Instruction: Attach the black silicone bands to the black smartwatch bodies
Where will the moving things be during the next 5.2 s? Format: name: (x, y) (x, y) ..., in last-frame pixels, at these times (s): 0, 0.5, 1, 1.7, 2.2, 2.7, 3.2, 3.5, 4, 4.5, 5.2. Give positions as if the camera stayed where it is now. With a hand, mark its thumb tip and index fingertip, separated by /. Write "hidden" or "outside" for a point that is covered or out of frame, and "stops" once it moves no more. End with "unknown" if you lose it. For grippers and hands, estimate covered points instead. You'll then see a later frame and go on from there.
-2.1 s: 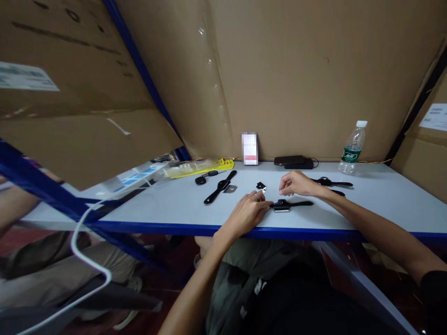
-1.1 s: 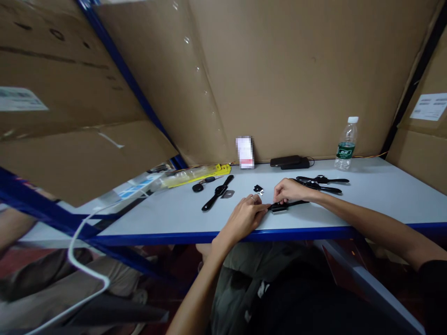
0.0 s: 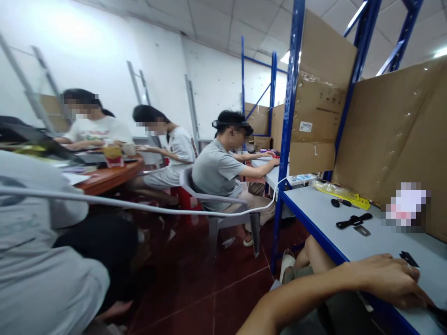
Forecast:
black smartwatch with silver edge: hidden hidden (446, 317) outside outside outside outside outside outside outside outside
left hand: (417, 306)/(428, 305) (417, 307)/(426, 309) (410, 300)/(424, 302) (408, 297)/(423, 306) (407, 296)/(422, 305) (407, 296)/(423, 305) (409, 296)/(423, 304) (409, 297)/(423, 306) (407, 295)/(423, 305) stops

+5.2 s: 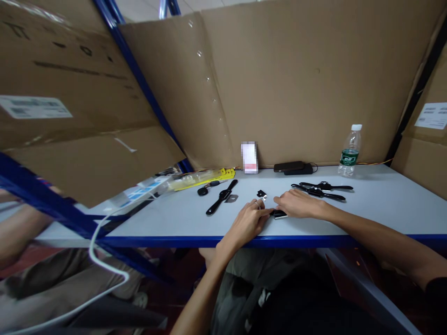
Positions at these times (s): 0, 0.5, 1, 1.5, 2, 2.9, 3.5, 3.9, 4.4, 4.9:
black smartwatch with silver edge: (279, 214) (285, 212) (296, 191) stops
black smartwatch with silicone band: (223, 195) (223, 195) (223, 195) (223, 195) (240, 194) (264, 193) (263, 195) (263, 198) (262, 203) (265, 205)
small gray square plate: (231, 198) (231, 198) (231, 198) hidden hidden hidden (279, 206) (281, 208) (283, 212) (282, 215)
left hand: (267, 214)/(276, 211) (267, 214)/(274, 207) (267, 213)/(269, 202) (252, 205)/(247, 196) (253, 210)/(251, 200) (266, 216)/(268, 201) (262, 210)/(263, 200) (257, 210)/(264, 206) (251, 208)/(253, 203) (250, 211)/(258, 202)
right hand: (277, 208)/(279, 206) (278, 204)/(278, 202) (298, 186)/(299, 188) (279, 197)/(279, 197) (272, 203)/(272, 200) (272, 208)/(270, 208) (284, 206)/(276, 203) (287, 212)/(281, 208) (284, 217)/(278, 209) (288, 222)/(284, 213)

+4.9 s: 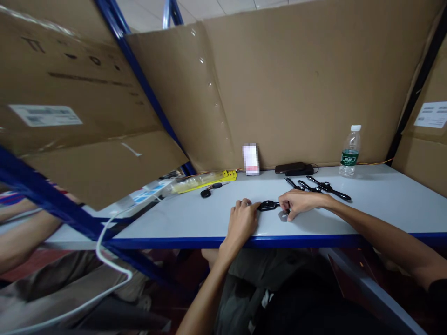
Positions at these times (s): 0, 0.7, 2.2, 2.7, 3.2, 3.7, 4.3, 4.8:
black smartwatch with silicone band: (267, 206) (269, 205) (275, 208) stops
small gray square plate: (284, 215) (284, 211) (274, 205) (275, 205) (275, 205) (275, 205) hidden hidden
small black watch part: (264, 193) (264, 193) (264, 193) (264, 193) (264, 193) (289, 198) (274, 204) (275, 204)
left hand: (252, 211)/(260, 203) (256, 210)/(262, 204) (263, 210)/(266, 209) stops
right hand: (290, 222)/(286, 214) (287, 218)/(280, 215) (277, 197)/(275, 201) (296, 196)/(298, 198) (299, 182)/(298, 185) (290, 199)/(288, 195) (275, 198)/(272, 199) (291, 180)/(290, 180)

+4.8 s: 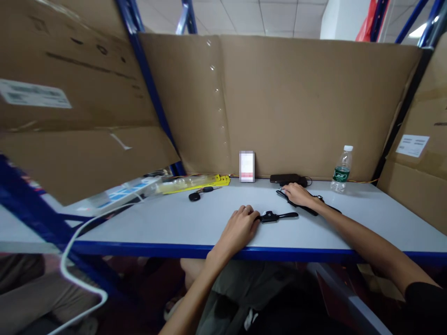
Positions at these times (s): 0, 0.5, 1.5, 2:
right hand: (285, 190)/(284, 191) (265, 200)/(263, 197) (275, 206)/(271, 204) (267, 208)/(268, 208)

